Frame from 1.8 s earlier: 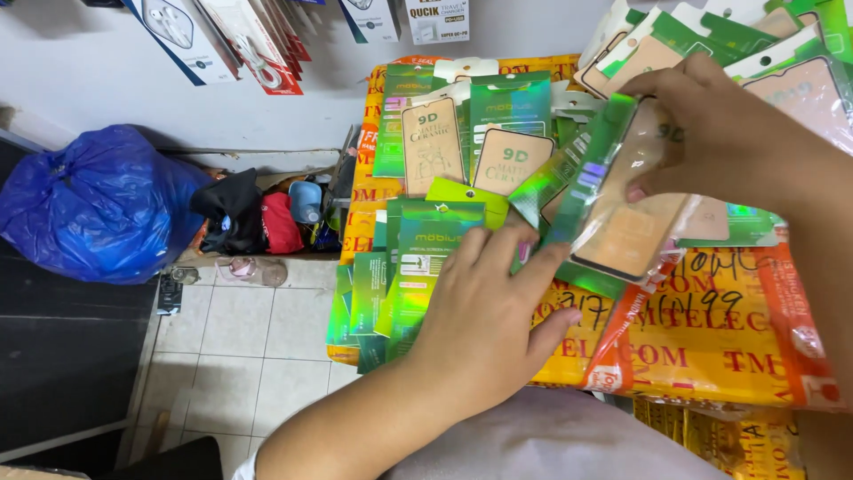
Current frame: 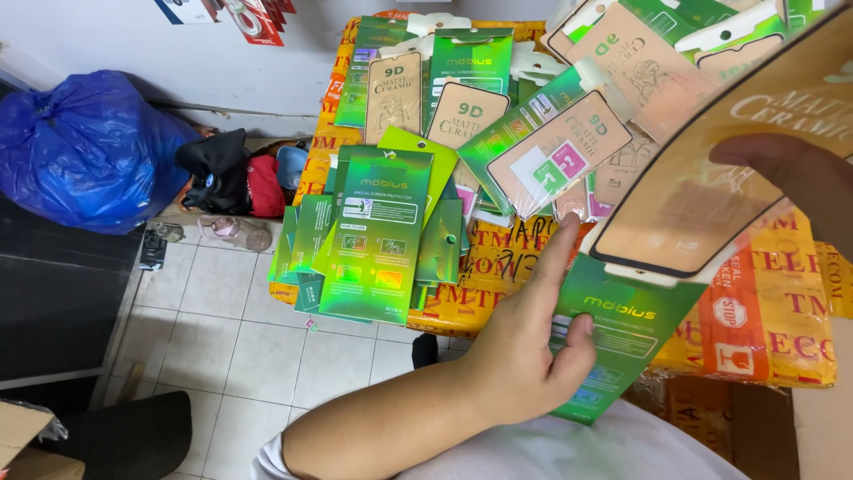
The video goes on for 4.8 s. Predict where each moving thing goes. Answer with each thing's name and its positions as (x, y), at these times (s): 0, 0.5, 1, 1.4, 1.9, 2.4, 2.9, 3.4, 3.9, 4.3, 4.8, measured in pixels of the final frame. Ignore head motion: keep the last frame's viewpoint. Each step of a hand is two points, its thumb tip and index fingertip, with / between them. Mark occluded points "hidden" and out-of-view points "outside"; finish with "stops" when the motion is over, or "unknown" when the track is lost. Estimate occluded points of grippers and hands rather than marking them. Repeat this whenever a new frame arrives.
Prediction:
green Mobius packaging sleeve: (613, 331) (601, 347) (574, 362) (528, 362) (479, 350) (442, 338) (405, 333) (370, 340) (350, 277) (376, 245) (375, 245)
9D matte ceramic screen protector: hidden (660, 235) (606, 269) (564, 260) (537, 253) hidden hidden hidden hidden hidden hidden
left hand: (584, 326)/(561, 230) (577, 324)/(552, 219) (556, 335)/(540, 234) (520, 333)/(509, 243) (490, 327)/(475, 233) (466, 323)/(453, 225) (426, 323)/(416, 220) (387, 337)/(378, 229) (368, 292)/(345, 181) (395, 278)/(383, 190) (516, 232)/(520, 154)

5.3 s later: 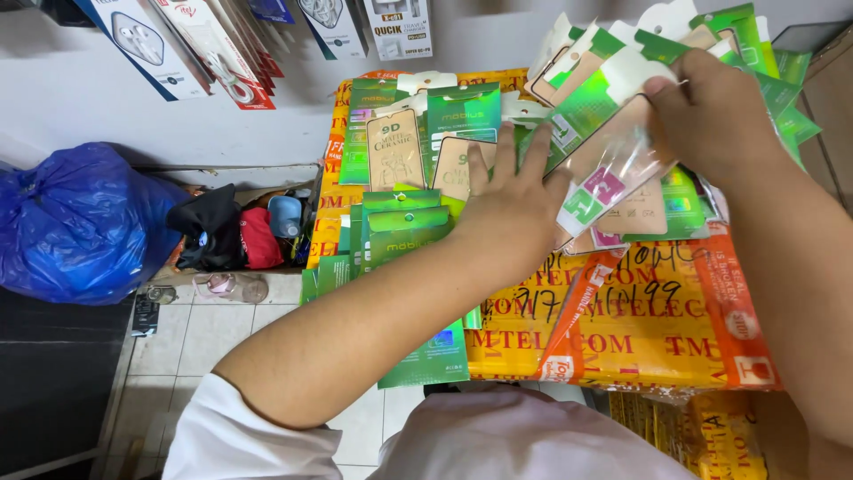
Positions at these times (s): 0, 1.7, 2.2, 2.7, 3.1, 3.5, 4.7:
green Mobius packaging sleeve: (580, 120) (484, 461) (477, 471) (475, 458) (461, 438) (449, 427) (458, 433)
9D screen protector with wipe packets: (613, 167) hidden hidden (550, 359) (485, 355) (466, 347) hidden
left hand: (554, 233)/(557, 176) (511, 413)/(494, 311) (508, 421)/(494, 316) (510, 407)/(498, 308) (503, 397)/(481, 293) (494, 388)/(468, 286) (504, 392)/(485, 298)

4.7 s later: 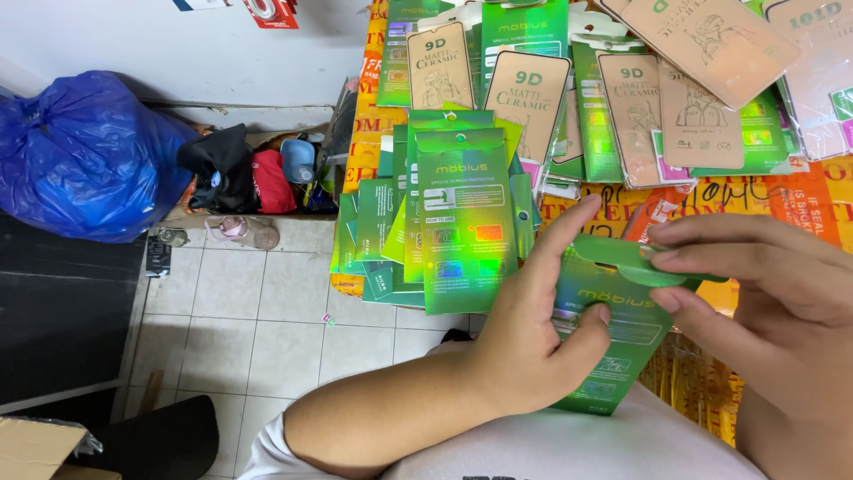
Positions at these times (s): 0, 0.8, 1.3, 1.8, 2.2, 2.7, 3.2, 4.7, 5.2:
green Mobius packaging sleeve: (616, 327) (642, 324) (670, 326) (645, 312) (604, 302) (540, 297) (490, 305) (463, 206) (463, 206)
green Mobius packaging sleeve: (525, 32) (525, 32) (525, 32) (525, 32) (525, 32) (525, 32) (525, 32) (537, 40) outside
9D screen protector with wipe packets: (525, 108) (525, 108) (525, 108) (525, 108) (525, 108) (525, 108) (525, 108) (546, 121) (664, 31)
left hand: (599, 311)/(587, 210) (632, 290)/(612, 204) (653, 283)/(651, 232) (625, 289)/(619, 202) (584, 285)/(579, 198) (528, 274)/(526, 214) (465, 259)/(469, 237) (520, 87)/(500, 20) (569, 24)/outside
right hand: (662, 295)/(668, 253) (673, 274)/(685, 260) (687, 281)/(706, 257) (653, 265)/(681, 234) (636, 250)/(657, 237) (586, 245)/(604, 230) (556, 277)/(552, 244) (559, 114)/(598, 36) (736, 13)/outside

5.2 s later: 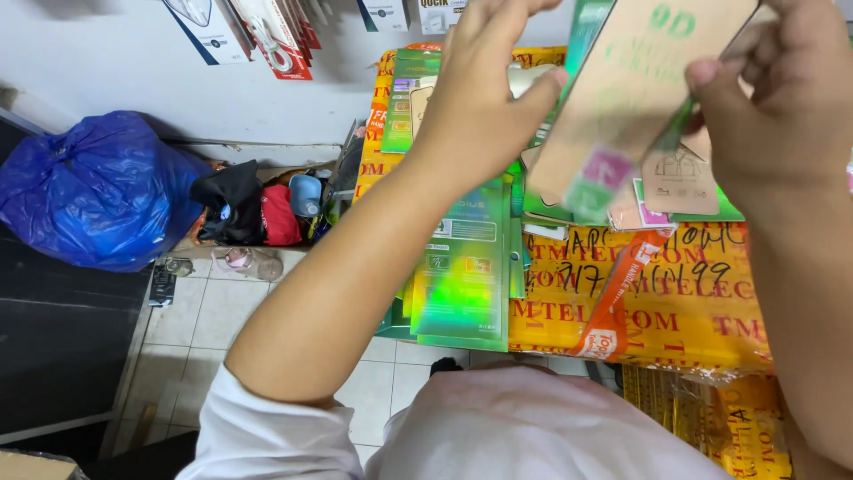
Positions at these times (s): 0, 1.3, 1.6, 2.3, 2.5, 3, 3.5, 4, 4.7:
green Mobius packaging sleeve: (576, 60) (600, 374) (596, 371) (579, 353) (572, 345) (565, 340) (581, 338) (597, 349) (594, 344)
9D screen protector with wipe packets: (633, 93) hidden (692, 231) (642, 259) (621, 260) (594, 261) (612, 256) (630, 271) (628, 266)
left hand: (546, 84)/(544, 14) (556, 378)/(568, 271) (555, 376)/(569, 271) (539, 358)/(557, 253) (533, 349)/(546, 248) (530, 344)/(543, 241) (541, 344)/(555, 239) (549, 352)/(573, 248) (555, 343)/(571, 239)

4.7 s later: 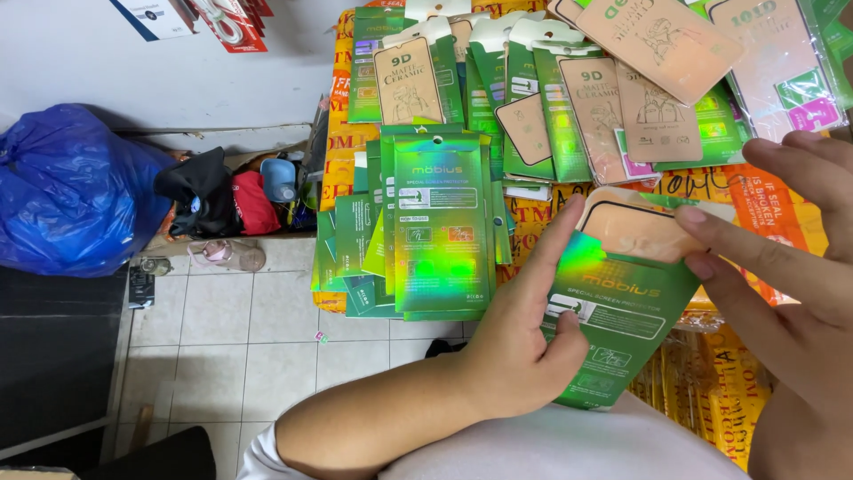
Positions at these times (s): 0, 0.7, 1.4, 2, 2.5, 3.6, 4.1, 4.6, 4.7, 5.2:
green Mobius packaging sleeve: (613, 320) (628, 327) (644, 319) (634, 296) (548, 269) (586, 271) (564, 244) (523, 256) (500, 256) (430, 233)
9D screen protector with wipe packets: (637, 232) (645, 230) (639, 245) (637, 235) hidden (663, 283) hidden hidden hidden hidden
left hand: (567, 320)/(575, 210) (582, 328)/(573, 222) (596, 324)/(576, 222) (580, 313)/(566, 215) (544, 303)/(502, 193) (545, 275)/(552, 204) (523, 267)/(531, 179) (499, 272)/(495, 188) (482, 271)/(475, 188) (447, 296)/(423, 159)
right hand: (706, 258)/(694, 210) (709, 246)/(689, 209) (696, 252)/(661, 230) (732, 216)/(695, 184) (622, 230)/(633, 206) (694, 280)/(652, 227) (650, 263)/(693, 231) (609, 268)/(654, 248) (604, 263)/(636, 246) (534, 258)/(550, 225)

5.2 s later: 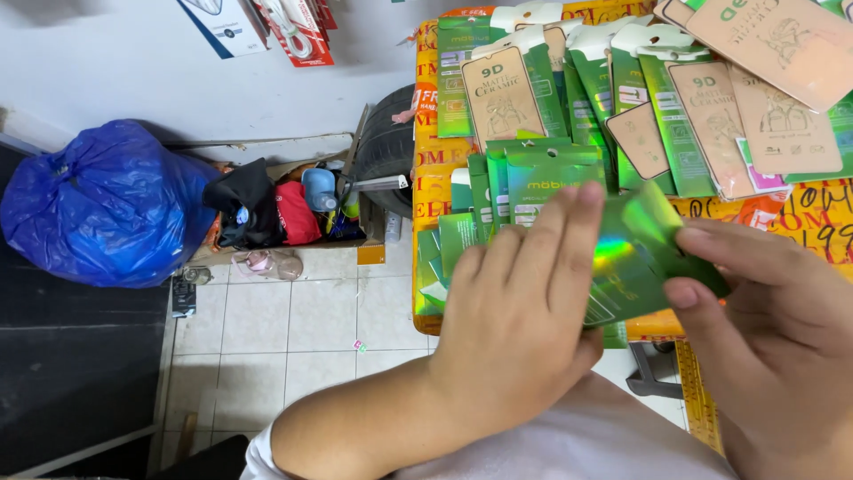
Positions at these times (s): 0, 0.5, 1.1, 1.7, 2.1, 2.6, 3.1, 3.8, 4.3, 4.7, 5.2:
green Mobius packaging sleeve: (606, 267) (555, 241) (520, 241) stops
green Mobius packaging sleeve: (673, 129) (673, 129) (672, 123) (757, 138) (755, 222) (725, 328) (781, 342) (803, 360) (847, 346) outside (842, 320)
9D screen protector with wipe packets: (712, 129) (712, 129) (711, 114) (767, 145) (703, 259) (754, 231) outside outside outside outside outside
left hand: (575, 323)/(582, 189) (583, 297)/(575, 175) (758, 340)/(744, 249) (810, 302)/(667, 180) (715, 304)/(741, 270) (736, 399)/(746, 299) (756, 464)/(772, 377) (804, 474)/(806, 392) (827, 456)/(833, 376) (840, 434)/(844, 370) (842, 427)/(838, 362)
right hand: (674, 284)/(696, 251) (700, 236)/(716, 174) (709, 198)/(703, 166) (835, 239)/(834, 193) (725, 381)/(751, 318) (779, 268)/outside outside (839, 270)/outside unknown

